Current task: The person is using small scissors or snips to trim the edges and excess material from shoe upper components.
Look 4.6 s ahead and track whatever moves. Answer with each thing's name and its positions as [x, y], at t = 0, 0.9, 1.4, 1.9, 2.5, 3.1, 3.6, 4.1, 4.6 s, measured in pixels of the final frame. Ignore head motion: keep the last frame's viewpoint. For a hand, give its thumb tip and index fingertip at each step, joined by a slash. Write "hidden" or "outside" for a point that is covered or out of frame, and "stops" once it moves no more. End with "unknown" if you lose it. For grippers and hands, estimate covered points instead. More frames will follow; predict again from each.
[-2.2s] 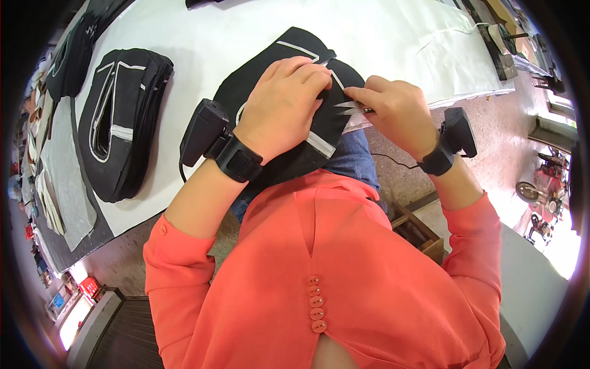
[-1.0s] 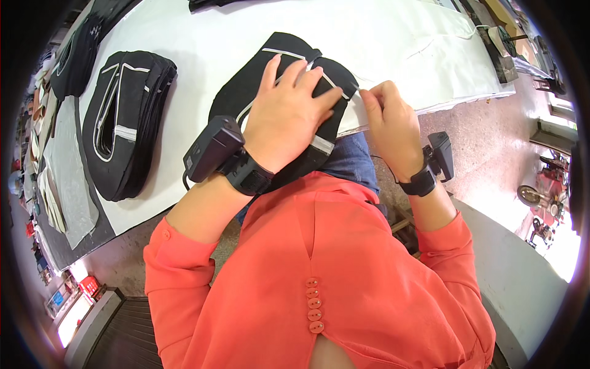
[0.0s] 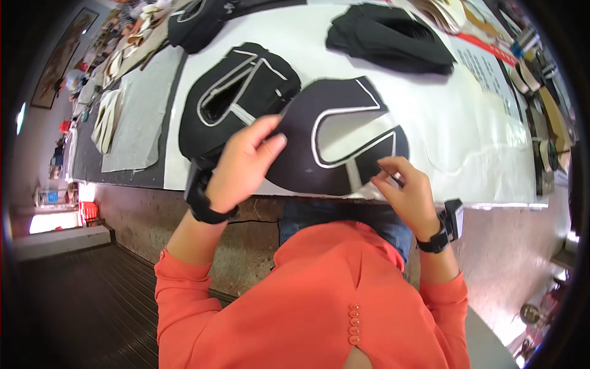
small metal thread snips: [395, 178] [439, 157] [439, 142] [419, 141] [401, 161] [381, 155] [380, 156] [391, 146] [405, 140]
black U-shaped shoe upper: [304, 143] [195, 130] stops
black U-shaped shoe upper: hidden hidden hidden hidden hidden [408, 41] [403, 43] [364, 152] [368, 151]
left hand: [278, 143]/[281, 124] [259, 173]/[237, 150] [272, 172]/[247, 142] [260, 168]/[246, 145] [383, 79]/[391, 59] [395, 52]/[392, 37] [367, 28]/[367, 18] [341, 163]/[345, 151] [342, 168]/[349, 151]
right hand: [373, 185]/[379, 170] [422, 155]/[422, 158] [421, 142]/[423, 146] [403, 140]/[404, 144] [387, 156]/[388, 152] [377, 158]/[382, 153] [375, 156]/[380, 151] [387, 143]/[391, 147] [401, 145]/[410, 141]

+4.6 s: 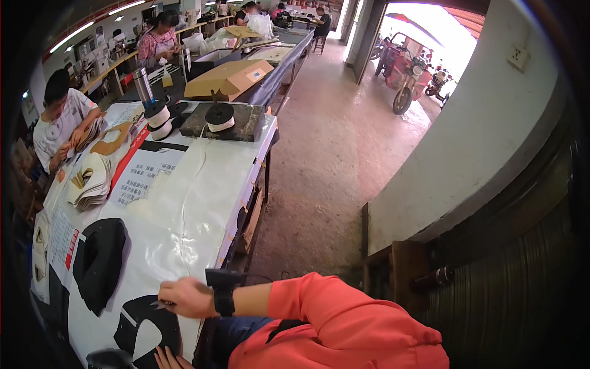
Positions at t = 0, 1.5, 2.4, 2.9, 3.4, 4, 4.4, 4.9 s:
small metal thread snips: [163, 304] [174, 348] [218, 367] [174, 216] [130, 263] [146, 297] [115, 258] [132, 322]
black U-shaped shoe upper: [170, 332] [161, 315] [161, 315] [161, 315] [161, 315] [161, 315] [198, 312] [200, 323]
thin white tape strip: [183, 212] [192, 250] outside [169, 344] [186, 285] [174, 301] [142, 245] [167, 318]
right hand: [166, 308]/[165, 300] [179, 354]/[172, 347] [223, 364]/[216, 365] [176, 231]/[171, 234] [131, 284]/[120, 273] [153, 315]/[155, 313] [122, 275]/[125, 269] [143, 332]/[148, 325]

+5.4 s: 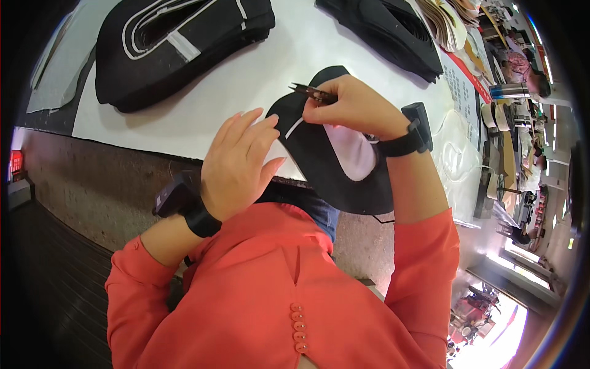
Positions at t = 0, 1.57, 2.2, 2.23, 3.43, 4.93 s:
small metal thread snips: [314, 93] [359, 129] [330, 175] [331, 175] [359, 160] [358, 152]
black U-shaped shoe upper: [355, 189] [349, 190] [379, 162] [379, 162] [375, 138] [372, 137]
thin white tape strip: [294, 127] [323, 121] [316, 129] [316, 130] [323, 152] [315, 146]
left hand: [271, 159]/[276, 132] [287, 140]/[294, 130] [285, 135]/[295, 127] [286, 134]/[296, 126] [296, 169]/[308, 154] [318, 181]/[335, 177]
right hand: [308, 116]/[318, 119] [357, 132]/[349, 110] [337, 178]/[329, 151] [337, 178]/[329, 151] [347, 166]/[348, 161] [357, 166]/[359, 169]

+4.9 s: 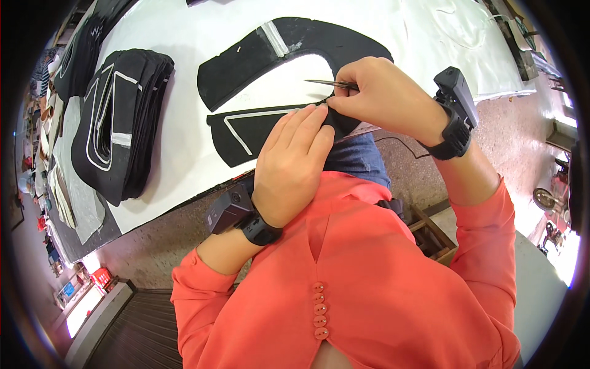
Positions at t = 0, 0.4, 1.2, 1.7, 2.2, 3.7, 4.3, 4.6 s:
small metal thread snips: [336, 84] [339, 78] [335, 73] [335, 80] [342, 70] [337, 68] [332, 57] [325, 86]
black U-shaped shoe upper: [343, 57] [343, 53] [347, 112] [344, 121] [347, 115] [352, 115] [350, 111] [309, 132]
thin white tape strip: [286, 111] [317, 104] [329, 102] [326, 106] [333, 104] [336, 96] [339, 92] [307, 119]
left hand: [314, 141]/[326, 127] [325, 138]/[332, 124] [315, 135]/[329, 121] [312, 143]/[327, 129] [315, 143]/[326, 131] [323, 133]/[328, 129] [320, 140]/[327, 128] [284, 150]/[295, 133]
right hand: [342, 100]/[353, 98] [346, 92]/[358, 86] [342, 92]/[352, 84] [341, 95]/[352, 91] [345, 90]/[353, 86] [347, 90]/[357, 81] [344, 80]/[351, 70] [332, 104]/[343, 97]

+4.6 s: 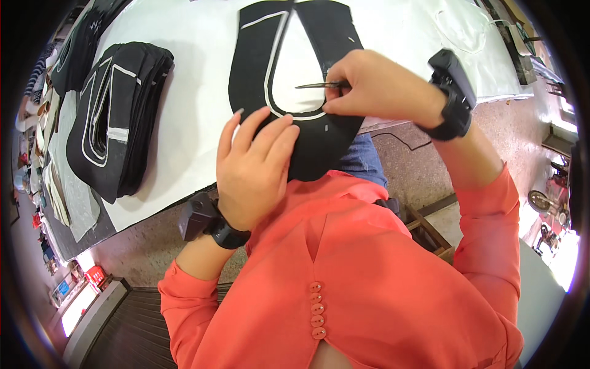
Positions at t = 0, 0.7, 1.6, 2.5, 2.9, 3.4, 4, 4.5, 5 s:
small metal thread snips: [326, 85] [335, 84] [326, 68] [321, 88] [320, 82] [325, 76] [317, 69] [331, 59] [339, 49]
black U-shaped shoe upper: [309, 131] [330, 132] [337, 125] [319, 137] [252, 128] [244, 125] [243, 131] stops
thin white tape strip: [307, 117] [321, 113] [325, 104] [309, 121] [315, 115] [319, 109] [316, 106] [322, 99] [326, 91]
left hand: [283, 148]/[295, 131] [307, 150]/[314, 141] [309, 145]/[318, 131] [298, 157]/[308, 148] [303, 153]/[312, 140] [306, 152]/[312, 140] [303, 152]/[317, 133] [303, 148]/[319, 130] [303, 150]/[320, 129]
right hand: [333, 103]/[343, 96] [341, 106]/[348, 102] [339, 92]/[349, 83] [329, 110]/[338, 104] [326, 100]/[336, 91] [330, 102]/[345, 90] [323, 92]/[336, 83] [334, 85]/[344, 81] [336, 76]/[349, 71]

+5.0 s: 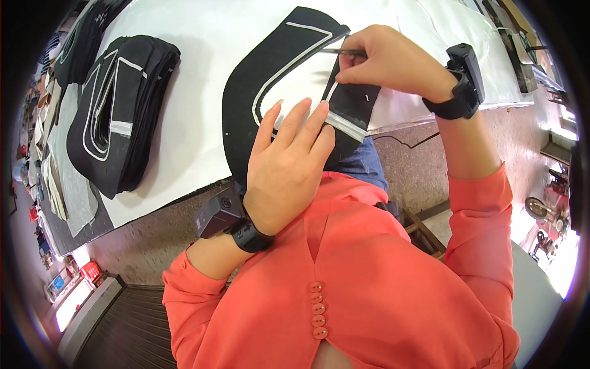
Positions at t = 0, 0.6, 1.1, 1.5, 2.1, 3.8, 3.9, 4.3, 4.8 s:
small metal thread snips: [345, 52] [338, 68] [336, 53] [337, 54] [353, 34] [380, 87] [381, 85] [386, 83] [325, 128]
black U-shaped shoe upper: [247, 129] [241, 147] [239, 149] [239, 148] [238, 133] [244, 104] [244, 104] [241, 109] [260, 169]
thin white tape strip: [331, 92] [330, 100] [330, 93] [331, 84] [340, 62] [363, 82] [363, 82] [440, 42] [440, 42]
left hand: [307, 151]/[324, 130] [311, 149]/[328, 131] [309, 149]/[328, 128] [324, 131]/[335, 115] [326, 106]/[341, 94] [342, 99]/[352, 74] [343, 100]/[354, 74] [339, 120]/[354, 79] [207, 177]/[207, 152]
right hand: [342, 79]/[354, 73] [339, 90]/[352, 87] [338, 75]/[352, 72] [342, 79]/[356, 74] [351, 59]/[363, 55] [380, 89]/[398, 96] [382, 88]/[398, 96] [383, 93]/[386, 94] [327, 144]/[329, 126]

